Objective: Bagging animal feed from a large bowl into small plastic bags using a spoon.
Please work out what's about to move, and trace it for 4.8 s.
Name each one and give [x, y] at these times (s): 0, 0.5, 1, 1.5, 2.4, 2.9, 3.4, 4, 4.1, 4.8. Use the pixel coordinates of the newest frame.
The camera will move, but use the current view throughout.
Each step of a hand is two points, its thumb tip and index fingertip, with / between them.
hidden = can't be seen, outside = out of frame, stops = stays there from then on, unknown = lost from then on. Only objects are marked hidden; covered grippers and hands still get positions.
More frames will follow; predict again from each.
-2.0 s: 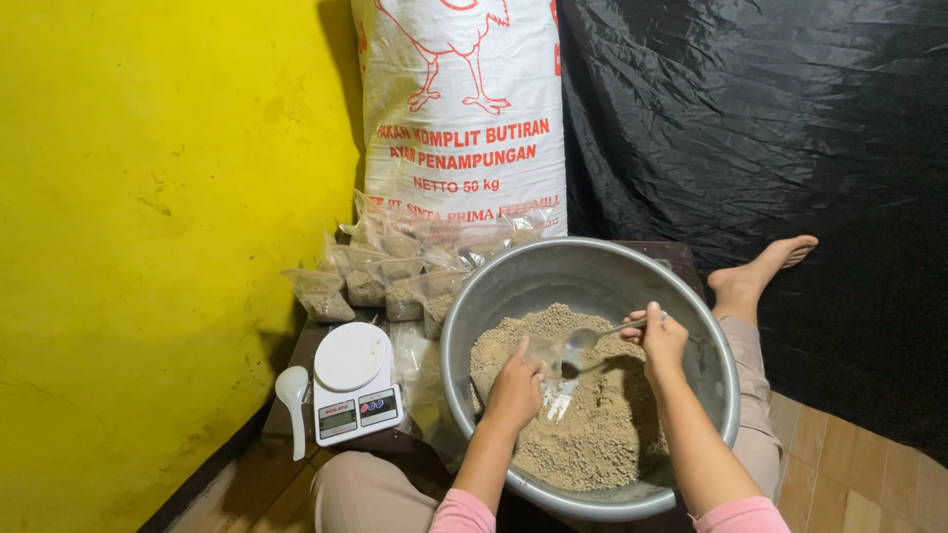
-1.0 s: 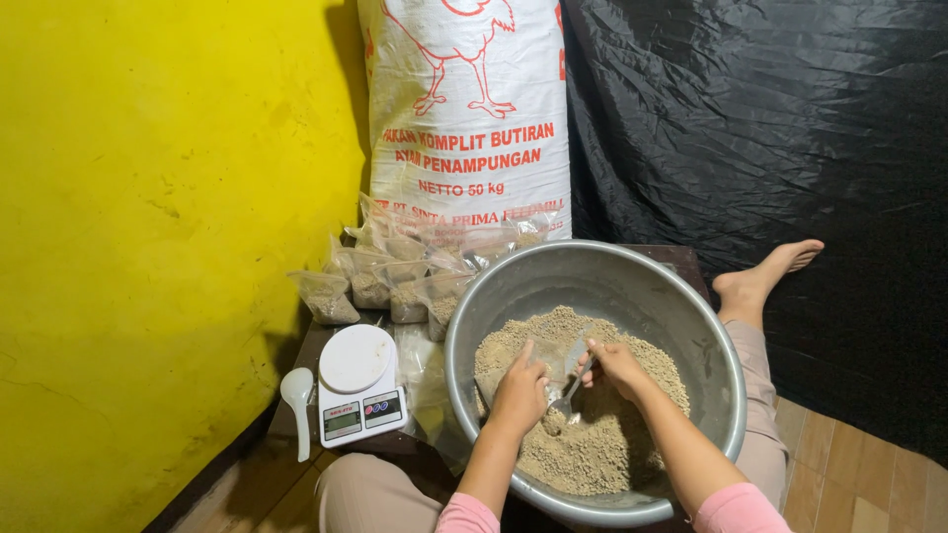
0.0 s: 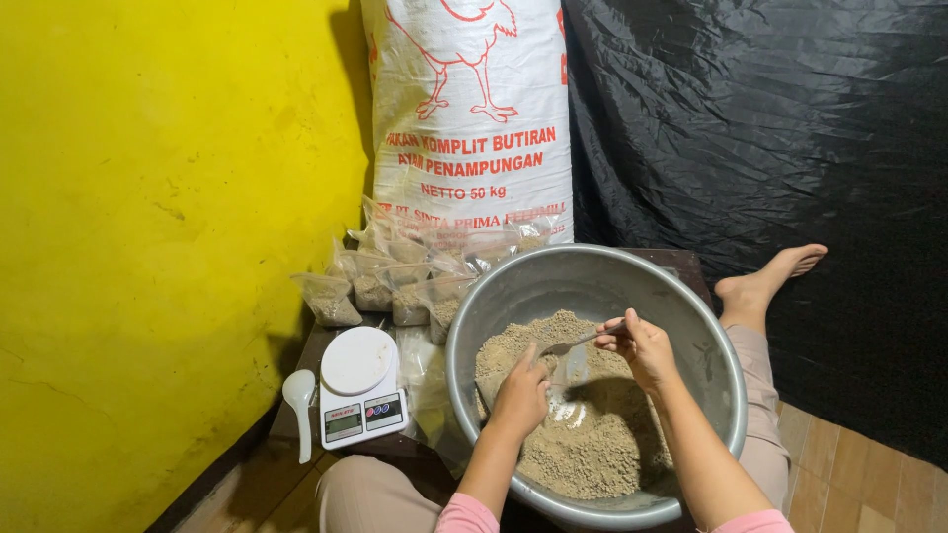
metal spoon: [579, 342] [613, 334] [597, 384] [577, 393] [599, 335] [604, 326] [597, 363] [573, 392] [575, 389] [611, 334]
right hand: [632, 310]/[609, 323] [671, 314]/[646, 322] [594, 344]/[594, 370] [594, 344]/[587, 364] [656, 309]/[632, 319] [668, 305]/[641, 316] [604, 331]/[602, 345] [586, 349]/[583, 368] [597, 342]/[590, 360] [665, 309]/[639, 320]

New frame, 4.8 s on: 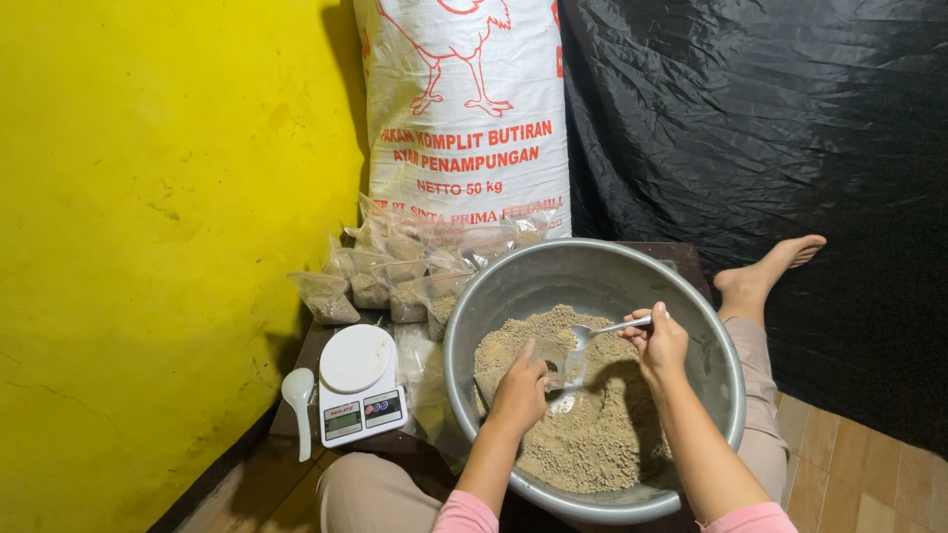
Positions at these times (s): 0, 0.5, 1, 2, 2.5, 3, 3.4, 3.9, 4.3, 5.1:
metal spoon: [609, 329] [586, 329] [603, 362] [574, 384] [604, 344] [579, 337] [596, 349] [589, 385] [571, 389] [602, 333]
right hand: [663, 303]/[637, 314] [643, 301]/[620, 314] [603, 322]/[600, 340] [597, 337]/[588, 356] [652, 308]/[632, 320] [631, 305]/[613, 318] [627, 312]/[617, 327] [588, 350]/[592, 369] [584, 344]/[580, 362] [657, 306]/[635, 316]

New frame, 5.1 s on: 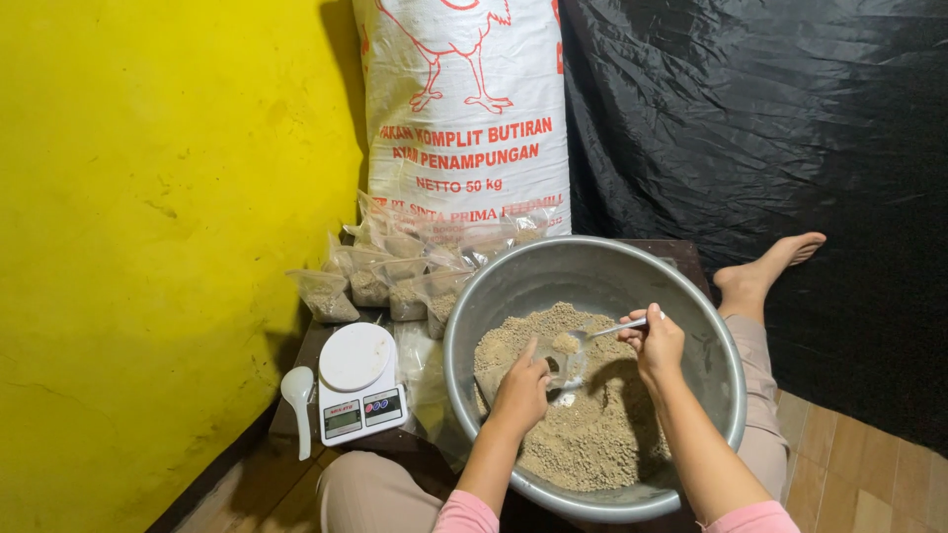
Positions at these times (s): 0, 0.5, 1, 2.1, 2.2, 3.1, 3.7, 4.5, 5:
metal spoon: [601, 332] [595, 324] [592, 347] [595, 364] [602, 362] [579, 335] [598, 366] [575, 382] [605, 335]
right hand: [657, 305]/[634, 315] [659, 298]/[634, 310] [621, 316]/[607, 328] [621, 318]/[609, 337] [629, 314]/[616, 331] [627, 305]/[610, 317] [600, 328]/[600, 351] [593, 334]/[586, 356] [649, 307]/[632, 319]

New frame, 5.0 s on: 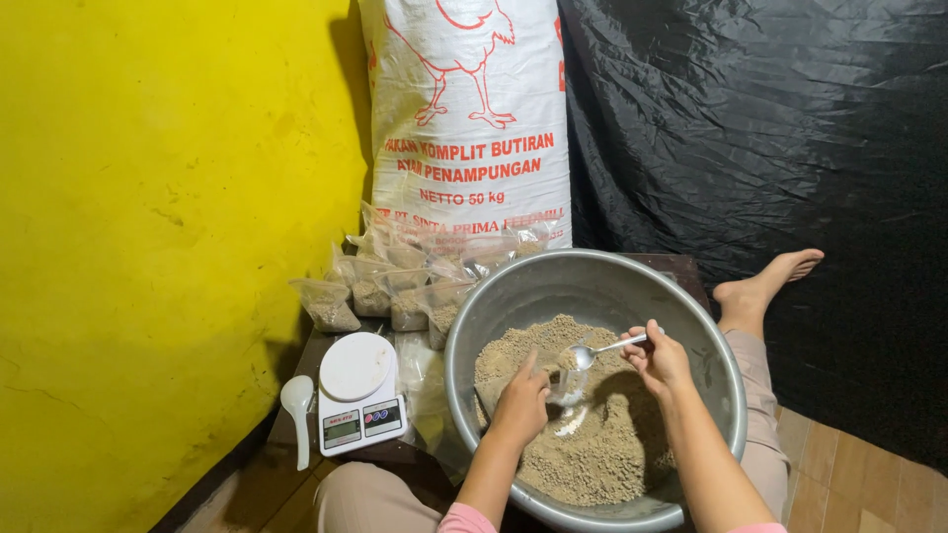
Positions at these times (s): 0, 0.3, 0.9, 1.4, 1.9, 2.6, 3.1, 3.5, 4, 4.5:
metal spoon: [606, 348] [582, 350] [602, 356] [572, 398] [583, 389] [610, 343] [625, 333] [604, 368] [576, 405] [591, 383]
right hand: [650, 321]/[633, 332] [621, 323]/[606, 334] [631, 331]/[619, 342] [590, 359]/[589, 372] [605, 345]/[600, 361] [663, 316]/[639, 329] [681, 319]/[650, 327] [608, 332]/[608, 352] [585, 363]/[583, 382] [616, 339]/[601, 357]

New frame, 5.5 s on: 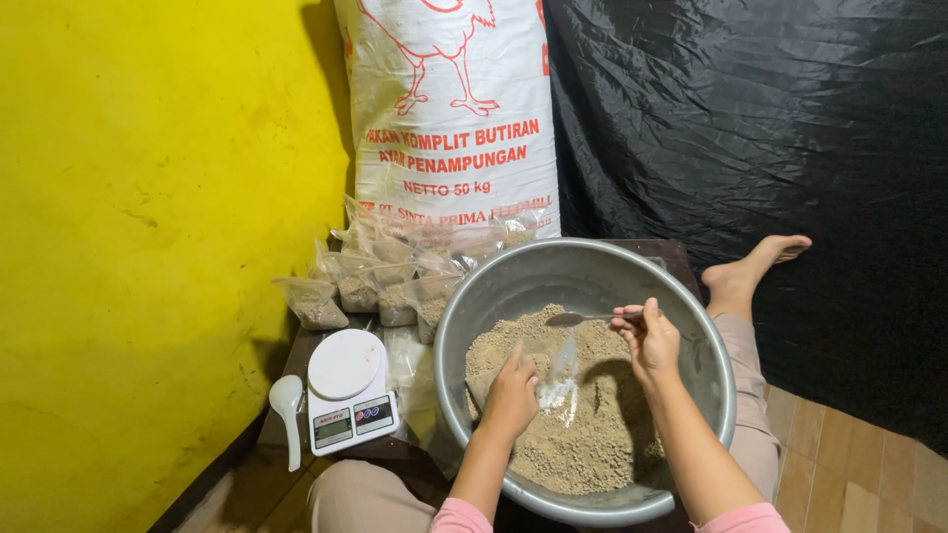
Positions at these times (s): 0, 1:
metal spoon: [592, 317] [599, 341]
small clear plastic bag of feed: [533, 369] [494, 366]
left hand: [536, 380]/[530, 395] [480, 374]/[482, 388]
right hand: [649, 300]/[628, 309] [624, 310]/[611, 327]

